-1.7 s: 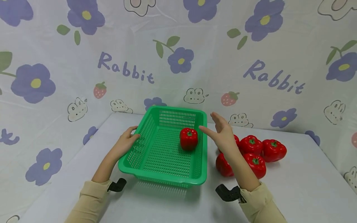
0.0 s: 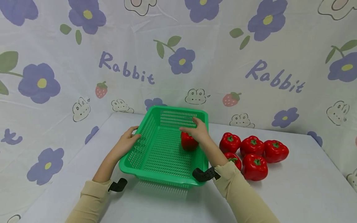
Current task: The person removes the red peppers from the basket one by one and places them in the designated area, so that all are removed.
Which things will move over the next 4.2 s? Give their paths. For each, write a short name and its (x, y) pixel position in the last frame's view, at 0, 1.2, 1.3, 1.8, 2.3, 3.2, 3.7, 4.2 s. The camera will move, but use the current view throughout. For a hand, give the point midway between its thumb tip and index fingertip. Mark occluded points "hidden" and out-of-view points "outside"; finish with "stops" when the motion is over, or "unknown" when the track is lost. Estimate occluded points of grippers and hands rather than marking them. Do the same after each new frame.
red bell pepper: (189, 141) (186, 139) (186, 139) (183, 137) (185, 131) (214, 129) (247, 140) (278, 154)
right hand: (189, 121) (188, 129) (188, 129) (185, 129) (188, 123) (217, 122) (248, 131) (276, 142)

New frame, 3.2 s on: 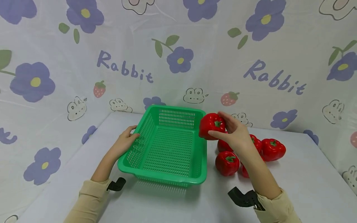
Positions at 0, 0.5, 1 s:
red bell pepper: (212, 126) (245, 137) (275, 151)
right hand: (215, 120) (246, 129) (274, 140)

